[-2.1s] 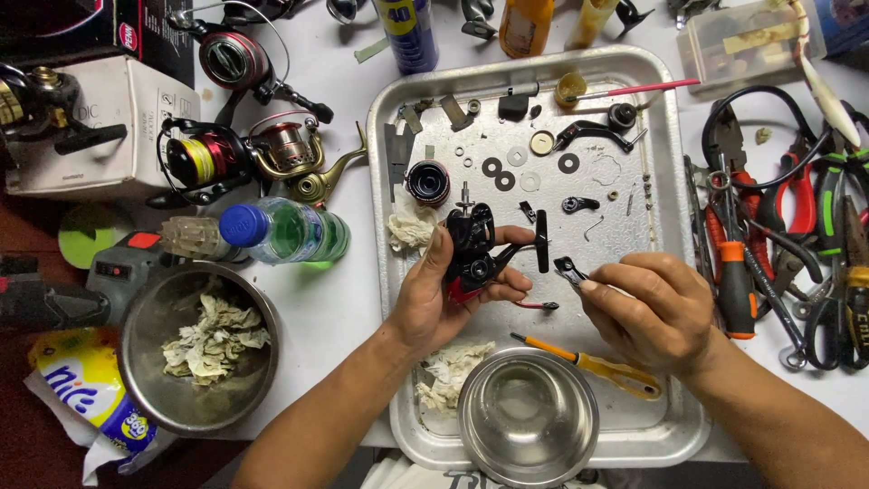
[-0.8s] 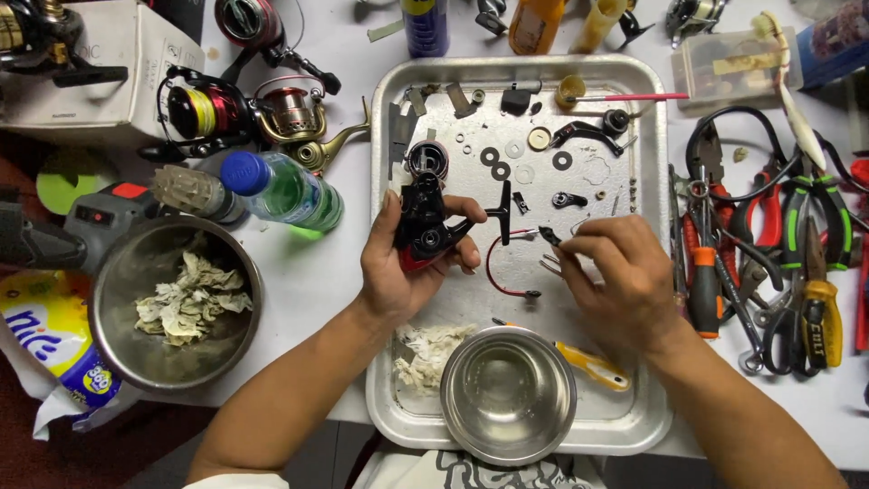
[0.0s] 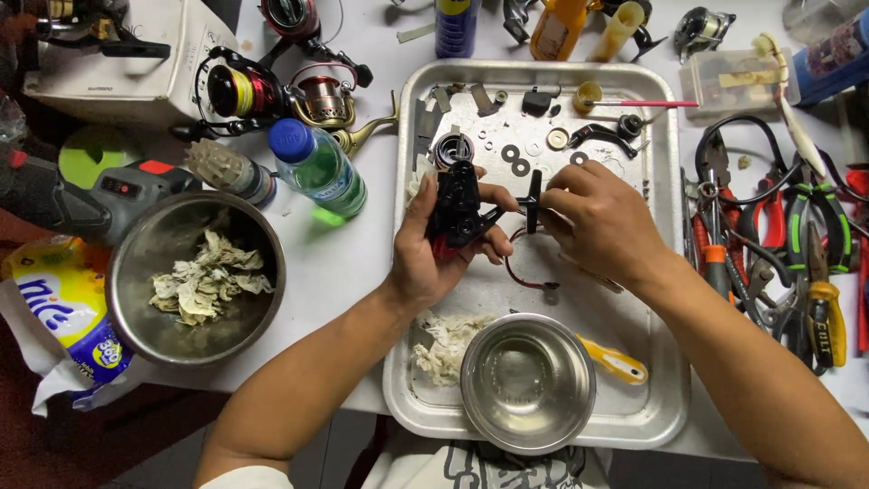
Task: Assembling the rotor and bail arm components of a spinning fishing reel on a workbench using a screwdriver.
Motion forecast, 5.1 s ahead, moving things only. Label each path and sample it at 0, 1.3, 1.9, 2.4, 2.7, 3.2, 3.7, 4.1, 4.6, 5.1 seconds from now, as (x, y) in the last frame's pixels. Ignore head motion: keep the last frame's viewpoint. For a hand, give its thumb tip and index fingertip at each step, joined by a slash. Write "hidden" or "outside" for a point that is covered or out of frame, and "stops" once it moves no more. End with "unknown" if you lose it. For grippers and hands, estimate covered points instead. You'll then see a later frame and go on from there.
black and red spinning reel body: (458, 208) (526, 236) (532, 237) (529, 236) (530, 236) (537, 238) (537, 234) (537, 236) (541, 243) (548, 259)
left hand: (424, 178)/(482, 172) (509, 257)/(519, 217) (534, 264)/(538, 206) (522, 267)/(528, 207) (526, 264)/(533, 206) (513, 253)/(521, 180) (504, 226)/(533, 193) (528, 268)/(541, 204) (532, 286)/(535, 220) (550, 304)/(546, 229)
right hand: (543, 215)/(544, 207) (614, 243)/(585, 244) (630, 236)/(591, 238) (629, 238)/(591, 240) (627, 240)/(594, 241) (636, 239)/(596, 238) (640, 233)/(602, 232) (639, 235)/(599, 234) (647, 239)/(624, 212) (595, 263)/(599, 244)

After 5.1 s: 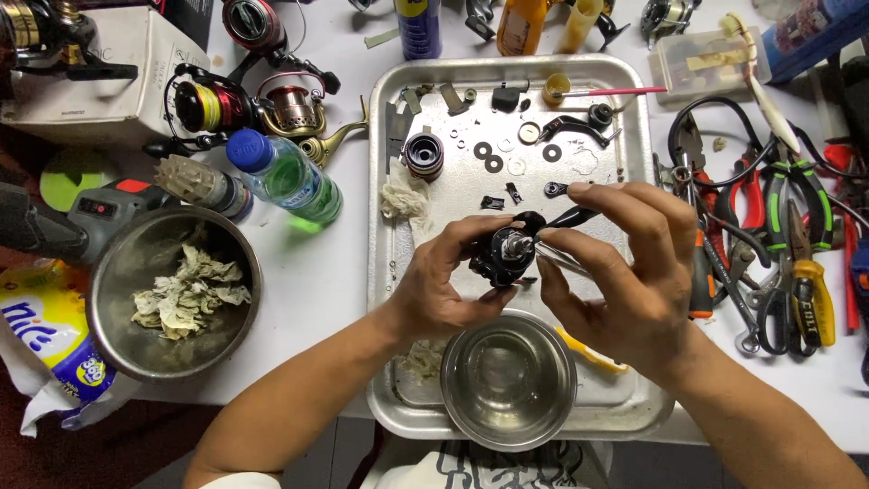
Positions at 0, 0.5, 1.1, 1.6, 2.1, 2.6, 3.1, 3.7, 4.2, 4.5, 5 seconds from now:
black and red spinning reel body: (508, 251) (509, 251) (500, 234) (493, 233) (494, 233) (500, 245) (507, 253) (501, 241) (495, 229) stops
left hand: (515, 296)/(501, 221) (517, 296)/(505, 222) (496, 273)/(496, 213) (488, 259)/(494, 222) (481, 262)/(491, 218) (509, 284)/(501, 213) (513, 292)/(509, 224) (502, 287)/(499, 213) (485, 254)/(492, 200) stops
right hand: (546, 252)/(547, 232) (547, 249)/(543, 249) (667, 218)/(660, 230) (625, 220)/(624, 223) (610, 213)/(608, 207) (601, 225)/(600, 203) (597, 227)/(601, 204) (594, 228)/(597, 209) (593, 235)/(592, 215) stops

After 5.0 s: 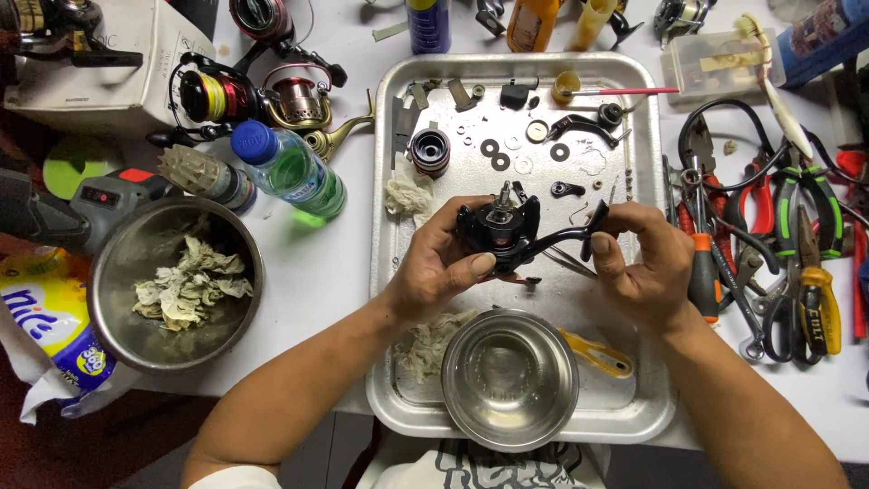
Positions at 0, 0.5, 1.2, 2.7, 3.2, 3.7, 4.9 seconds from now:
left hand: (488, 258)/(502, 202) (494, 271)/(507, 206) (465, 213)/(488, 178) (470, 210)/(488, 181) (487, 248)/(505, 194) (468, 206)/(484, 168) (486, 241)/(501, 193)
right hand: (600, 237)/(601, 217) (598, 236)/(575, 228) (601, 231)/(567, 236) stops

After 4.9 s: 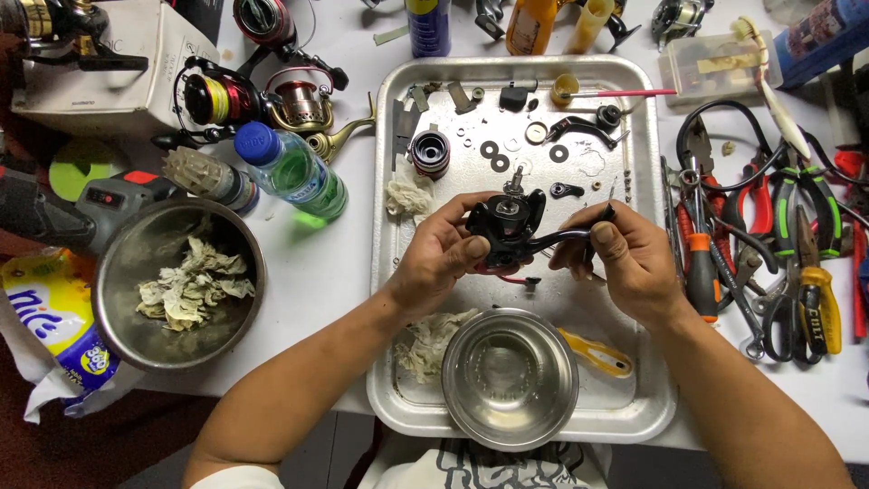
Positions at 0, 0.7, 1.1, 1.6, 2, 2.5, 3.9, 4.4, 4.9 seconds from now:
left hand: (485, 240)/(501, 193) (484, 231)/(506, 200) (455, 205)/(483, 171) (468, 218)/(481, 175) (471, 220)/(500, 198) (513, 277)/(510, 201) (473, 222)/(480, 173) (454, 208)/(496, 186) (454, 196)/(493, 181)

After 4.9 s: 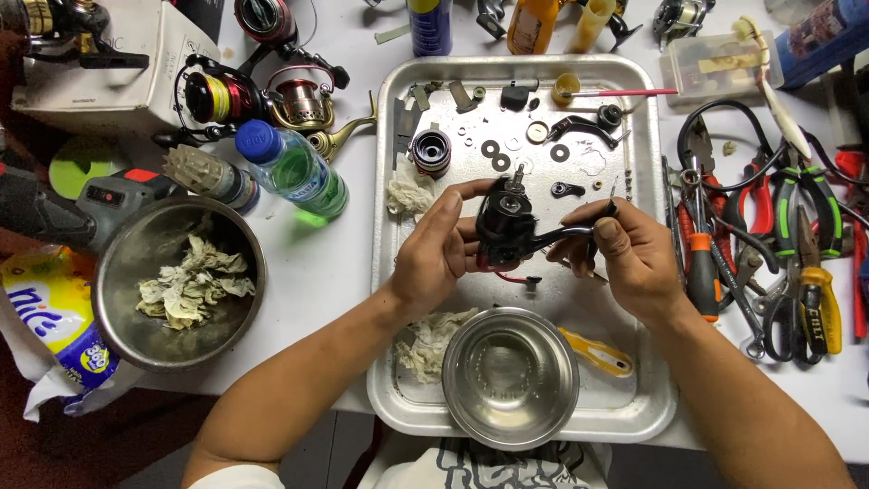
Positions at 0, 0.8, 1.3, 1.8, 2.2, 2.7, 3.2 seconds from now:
black and red spinning reel body: (506, 225) (504, 230) (486, 225) (438, 192) (426, 200) (442, 244) (413, 224)
crumpled stained tissue: (430, 342) (430, 342) (430, 342) (430, 342) (430, 342) (415, 356) (413, 326)
left hand: (455, 194)/(494, 180) (516, 271)/(514, 209) (507, 260)/(498, 204) (459, 216)/(438, 175) (459, 221)/(428, 164) (467, 257)/(453, 207) (441, 245)/(400, 161)
right hand: (604, 223)/(566, 222) (596, 228)/(563, 225) (579, 242)/(575, 179) (626, 189)/(627, 172) (456, 347)/(453, 310) (408, 313)/(406, 315) (407, 301)/(414, 267)

